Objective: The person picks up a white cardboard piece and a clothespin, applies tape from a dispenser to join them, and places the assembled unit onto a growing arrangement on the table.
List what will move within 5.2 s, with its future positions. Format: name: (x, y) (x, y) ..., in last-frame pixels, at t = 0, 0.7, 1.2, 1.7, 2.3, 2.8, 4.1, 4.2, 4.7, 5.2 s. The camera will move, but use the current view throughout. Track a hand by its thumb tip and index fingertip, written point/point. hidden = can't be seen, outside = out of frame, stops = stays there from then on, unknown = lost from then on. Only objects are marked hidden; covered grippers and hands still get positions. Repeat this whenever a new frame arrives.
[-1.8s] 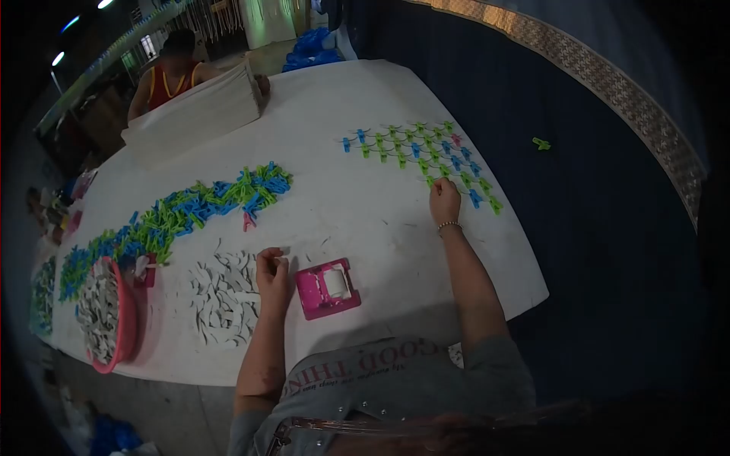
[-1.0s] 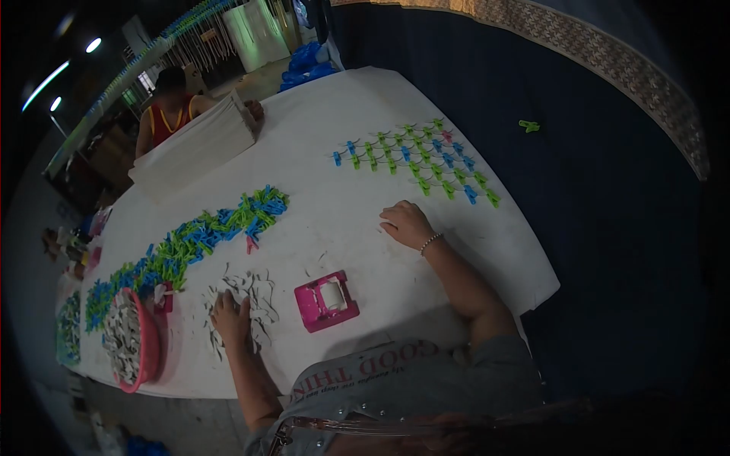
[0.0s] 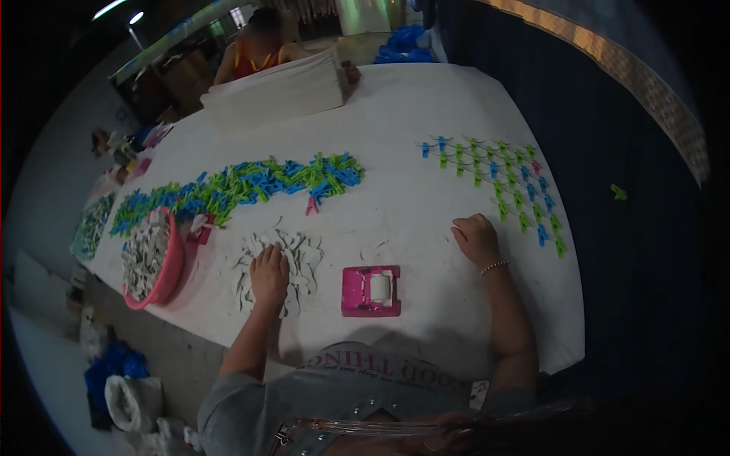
white cardboard piece: hidden hidden hidden (311, 279) (331, 300) (363, 289) (386, 292) (385, 287) (369, 288) (376, 301)
left hand: (283, 259)/(277, 244) (281, 256)/(272, 242) (246, 227)/(261, 222) (286, 252)/(307, 267) (322, 275)/(327, 286) (352, 280)/(354, 276) (374, 302)/(370, 297) (375, 303)/(372, 298) (361, 295)/(359, 279) (363, 307)/(365, 294)
right hand: (455, 231)/(456, 226) (455, 225)/(457, 221) (451, 230)/(454, 222) (383, 318)/(386, 254) (364, 314)/(367, 281) (378, 294)/(378, 289) (390, 291)/(386, 277) (385, 292)/(383, 273) (379, 299)/(374, 278) (394, 304)/(388, 288)

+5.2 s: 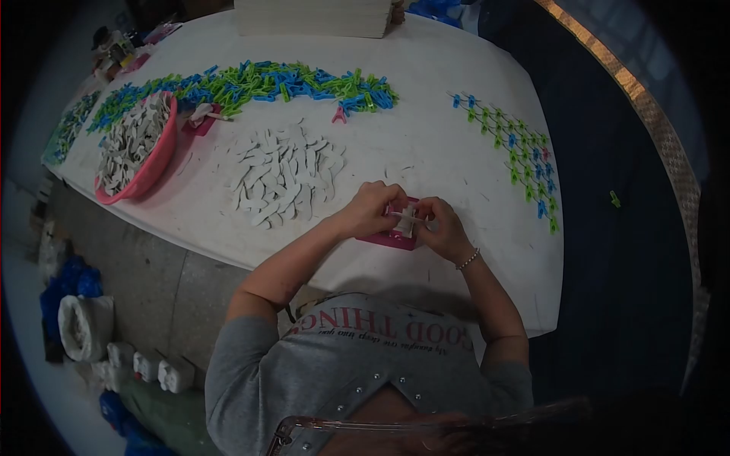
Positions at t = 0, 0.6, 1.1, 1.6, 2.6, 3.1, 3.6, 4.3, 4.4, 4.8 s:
white cardboard piece: (406, 217) (414, 179) (389, 165) (380, 157) (398, 177) (475, 162) hidden hidden hidden hidden
green clothespin: hidden hidden hidden (413, 119) (407, 196) (481, 169) (500, 158) stops
left hand: (393, 220)/(400, 206) (407, 203)/(407, 189) (382, 178)/(378, 163) (377, 175)/(373, 155) (390, 199)/(393, 175) (372, 167)/(368, 151) (370, 164)/(369, 156) (347, 149)/(345, 130) (319, 147)/(314, 129) (310, 154)/(310, 149)
right hand: (420, 225)/(420, 206) (439, 182)/(431, 159) (394, 96)/(403, 101) (422, 124)/(424, 126) (427, 196)/(425, 191) (483, 176)/(484, 178) (502, 160)/(502, 162) (444, 190)/(452, 185) stops

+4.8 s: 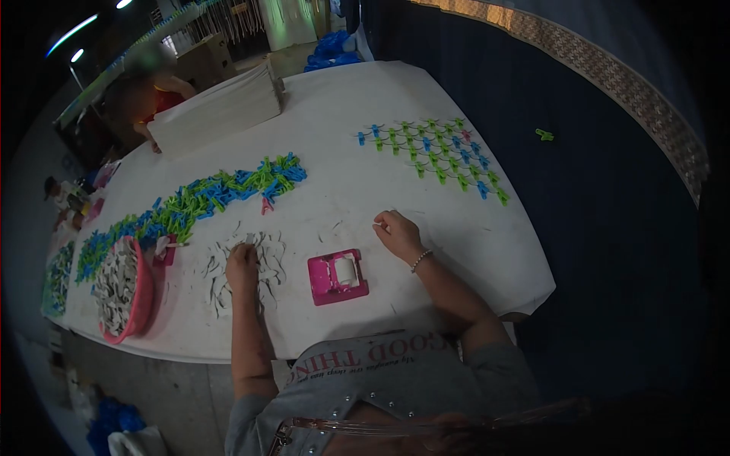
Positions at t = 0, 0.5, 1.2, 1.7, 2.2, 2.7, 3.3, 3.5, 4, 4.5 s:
white cardboard piece: (250, 239) (252, 236) (314, 256) (330, 261) (347, 267) (344, 253) (333, 265) (343, 270) (343, 246) (299, 235)
left hand: (252, 251)/(251, 247) (241, 240)/(241, 236) (308, 257)/(306, 250) (324, 258)/(320, 252) (333, 273)/(329, 270) (343, 268)/(335, 267) (327, 270)/(324, 257) (331, 276)/(329, 265) (339, 262)/(333, 251) (301, 246)/(289, 237)
right hand: (376, 227)/(380, 223) (376, 223)/(378, 220) (330, 263)/(332, 262) (342, 263)/(340, 256) (360, 266)/(357, 260) (348, 263)/(341, 241) (349, 270)/(342, 253) (358, 270)/(350, 254) (358, 243)/(341, 226) (289, 185)/(288, 177)

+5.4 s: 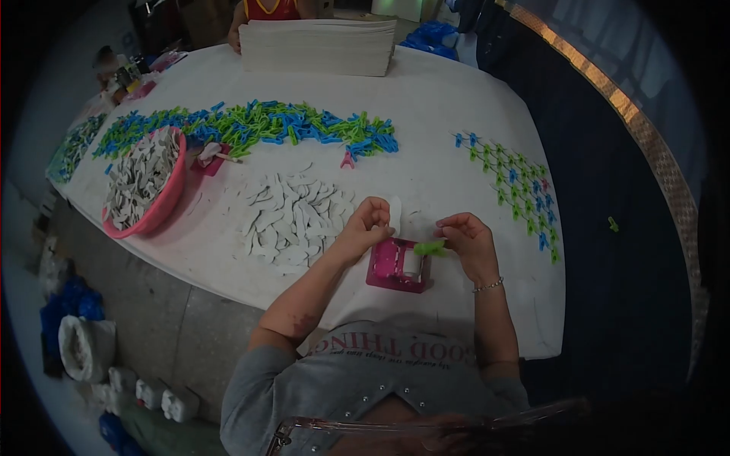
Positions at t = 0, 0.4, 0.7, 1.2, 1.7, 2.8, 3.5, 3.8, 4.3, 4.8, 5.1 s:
white cardboard piece: (395, 214) (393, 215) (396, 219) (400, 224) (400, 223) (395, 225) (388, 243) (394, 250) (411, 254) (411, 263) (422, 276)
green clothespin: (429, 247) (414, 300) (402, 335) (402, 335) (402, 327) (439, 309) (439, 309) (439, 309) (439, 310) (432, 317) (446, 297)
left hand: (391, 231)/(388, 210) (393, 232)/(389, 211) (393, 237)/(390, 214) (397, 241)/(395, 218) (397, 240)/(394, 217) (394, 242)/(391, 221) (385, 262)/(382, 236) (390, 267)/(389, 243) (403, 271)/(405, 247) (403, 279)/(405, 255) (411, 292)/(417, 267)
right hand: (445, 227)/(445, 219) (486, 240)/(490, 236) (443, 320)/(450, 308) (425, 349)/(427, 332) (412, 329)/(411, 322) (442, 392)/(420, 378) (422, 373)/(406, 364) (452, 325)/(461, 308) (444, 320)/(451, 302) (441, 325)/(448, 321) (454, 310)/(468, 299)

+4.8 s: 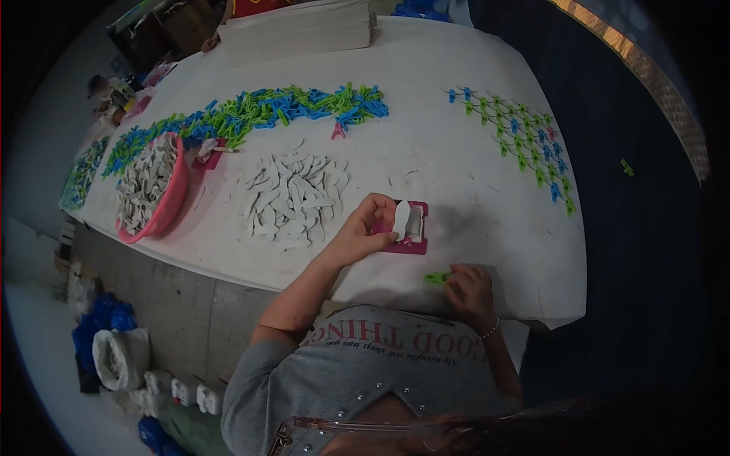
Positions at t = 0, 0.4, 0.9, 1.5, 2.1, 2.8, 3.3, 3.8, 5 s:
white cardboard piece: (401, 220) (413, 232) (417, 237) (460, 199) hidden hidden hidden hidden hidden
green clothespin: (437, 278) (442, 253) (428, 253) (464, 210) (481, 133) stops
left hand: (395, 238)/(393, 212) (403, 250)/(405, 223) (407, 257)/(410, 232) (377, 197)/(376, 171) (369, 187)/(369, 180) (366, 186)/(365, 178) (352, 182)/(351, 174) (293, 160)/(291, 155) (351, 188)/(357, 182)
right hand: (447, 286)/(454, 281) (453, 267)/(467, 254) (440, 267)/(451, 250) (475, 217)/(477, 219) (480, 133)/(484, 135) (469, 145)/(480, 145) (469, 143)/(478, 145) (469, 139)/(479, 140) (412, 172)/(410, 167)

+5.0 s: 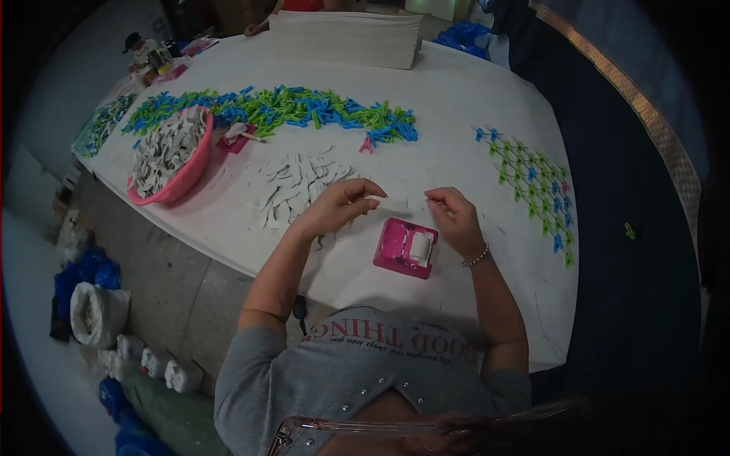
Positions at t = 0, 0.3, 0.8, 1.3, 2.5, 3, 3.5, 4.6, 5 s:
white cardboard piece: (374, 198) (416, 225) (418, 231) (435, 249) (421, 243) (443, 244) (398, 186) (397, 192) (404, 207)
pink clothespin: (366, 146) (366, 146) (366, 146) (366, 146) (366, 146) (366, 146) (366, 146) (430, 204) (420, 221)
left hand: (374, 204)/(380, 199) (411, 218)/(415, 211) (416, 226)/(414, 221) (415, 245)/(416, 239) (407, 244)/(413, 232) (427, 252)/(435, 238) (396, 204)/(390, 184) (395, 210)/(395, 188) (400, 226)/(402, 199)
right hand: (433, 200)/(431, 196) (428, 240)/(428, 232) (426, 241)/(428, 235) (439, 250)/(440, 244) (433, 252)/(435, 236) (452, 247)/(451, 227) (397, 178)/(399, 168) (445, 211)/(445, 197) (434, 230)/(441, 220)

